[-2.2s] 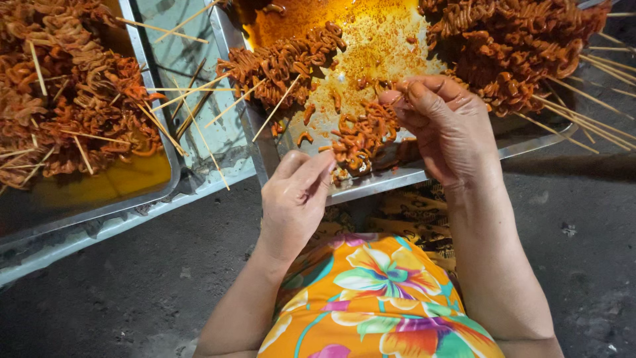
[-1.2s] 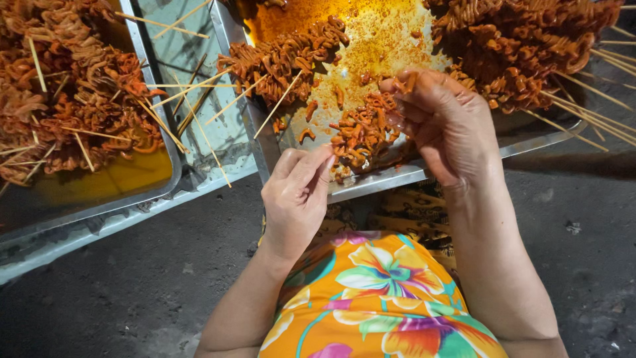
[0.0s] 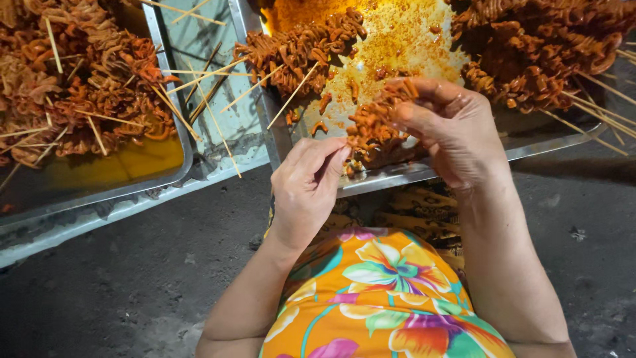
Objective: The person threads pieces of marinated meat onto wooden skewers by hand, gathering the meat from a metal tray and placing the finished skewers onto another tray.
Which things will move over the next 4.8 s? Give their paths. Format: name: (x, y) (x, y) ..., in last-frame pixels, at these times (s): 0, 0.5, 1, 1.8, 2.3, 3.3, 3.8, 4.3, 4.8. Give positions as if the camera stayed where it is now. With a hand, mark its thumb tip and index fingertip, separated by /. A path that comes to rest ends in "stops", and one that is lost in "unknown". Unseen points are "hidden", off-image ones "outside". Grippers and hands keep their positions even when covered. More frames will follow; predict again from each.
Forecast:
wooden skewer with marinated meat: (380, 116) (386, 100) (388, 100) (379, 85) (354, 81) (380, 93) (388, 96) (352, 89) (354, 86)
left hand: (345, 149)/(341, 142) (345, 146)/(344, 136) (347, 148)/(344, 140) (337, 143)/(342, 136) (324, 143)/(330, 132) (344, 146)/(342, 138) (347, 146)/(344, 137) (321, 144)/(318, 133) (321, 144)/(319, 133)
right hand: (405, 112)/(402, 83) (382, 139)/(377, 76) (359, 131)/(366, 83) (384, 119)/(373, 107) (396, 128)/(390, 117) (374, 132)/(373, 129) (380, 139)/(369, 132) (425, 143)/(416, 116) (375, 145)/(378, 131)

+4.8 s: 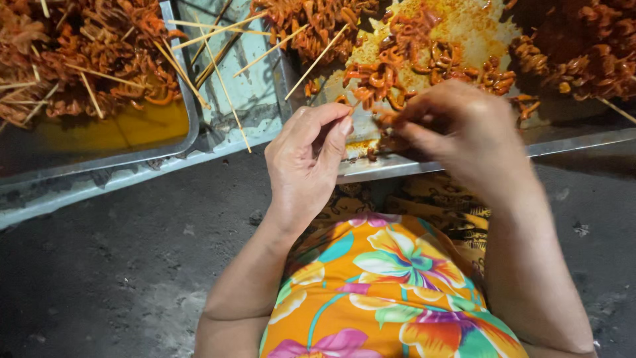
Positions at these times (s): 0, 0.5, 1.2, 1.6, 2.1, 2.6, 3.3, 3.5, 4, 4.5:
wooden skewer with marinated meat: (392, 62) (387, 74) (400, 78) (421, 100) (419, 101) (421, 101) (425, 112) (423, 107) stops
strip of marinated meat: (390, 121) (433, 99) (446, 90) (468, 68) (468, 70) (459, 68) hidden hidden hidden hidden
left hand: (348, 125)/(346, 112) (348, 126)/(346, 114) (353, 131)/(351, 119) (362, 142)/(363, 132) (364, 142)/(363, 132) (362, 144)/(367, 132) (362, 150)/(365, 140) (364, 147)/(364, 139) (364, 145)/(365, 135) (361, 145)/(364, 133)
right hand: (403, 130)/(408, 115) (451, 102)/(447, 92) (466, 96)/(470, 77) (489, 89)/(488, 63) (495, 75)/(495, 60) (470, 86)/(486, 72) (492, 77)/(482, 60) (493, 76)/(481, 60) (498, 76)/(489, 56) (484, 83)/(492, 63)

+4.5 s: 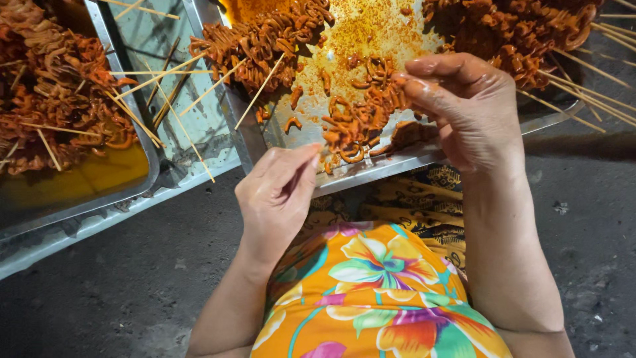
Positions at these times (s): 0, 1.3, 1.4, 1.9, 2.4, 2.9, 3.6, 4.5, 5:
wooden skewer with marinated meat: (364, 113) (373, 104) (371, 105) (369, 107) (368, 108) (368, 114) (363, 107) stops
right hand: (419, 86)/(422, 67) (424, 71)/(427, 48) (423, 67)/(424, 46) (435, 69)/(425, 77) (420, 73)/(411, 71) (414, 89)/(412, 84) (415, 80)/(403, 70) (411, 90)/(411, 68) (415, 92)/(412, 72)

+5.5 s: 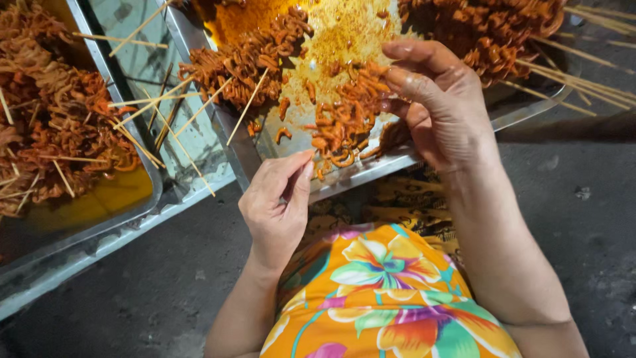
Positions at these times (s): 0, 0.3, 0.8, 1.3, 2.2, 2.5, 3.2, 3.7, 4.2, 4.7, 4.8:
right hand: (400, 78)/(401, 50) (402, 70)/(404, 51) (391, 85)/(395, 72) (398, 72)/(397, 66) (397, 77)/(402, 65) (398, 78)/(408, 69) (398, 77)/(406, 66) (394, 82)/(404, 64) (402, 74)/(393, 57) (398, 81)/(402, 62) (397, 78)/(405, 60)

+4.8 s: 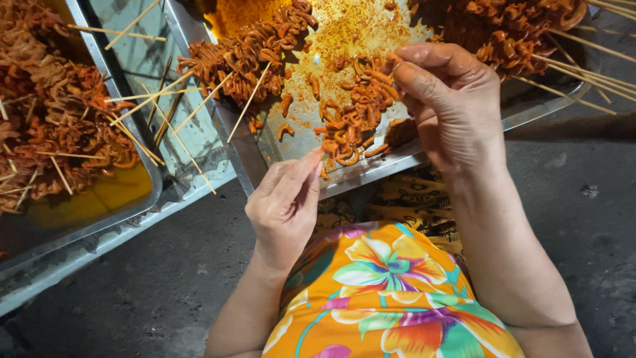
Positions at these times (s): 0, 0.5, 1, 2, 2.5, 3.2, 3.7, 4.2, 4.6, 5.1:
wooden skewer with marinated meat: (360, 105) (355, 106) (356, 106) (358, 115) (350, 114) (351, 111) stops
left hand: (316, 164)/(315, 152) (313, 162)/(309, 150) (313, 164)/(309, 152) (311, 167)/(309, 155) (309, 165)/(304, 154) stops
right hand: (408, 71)/(417, 53) (396, 76)/(405, 63) (405, 74)/(412, 59) (412, 85)/(409, 72) (432, 60)/(402, 66) (390, 104)/(389, 83) (399, 95)/(397, 73) (415, 66)/(392, 61) (400, 94)/(387, 85) (404, 79)/(399, 69)

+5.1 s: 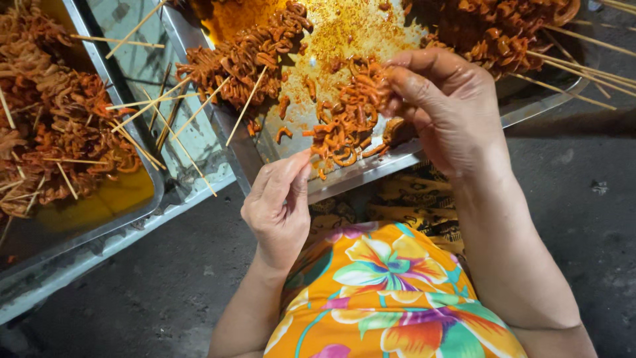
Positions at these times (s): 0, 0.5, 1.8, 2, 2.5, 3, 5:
right hand: (401, 77)/(396, 67) (403, 68)/(400, 59) (375, 95)/(363, 69) (371, 101)/(363, 75) (355, 117)/(347, 81) (336, 136)/(330, 100) (323, 153)/(326, 142)

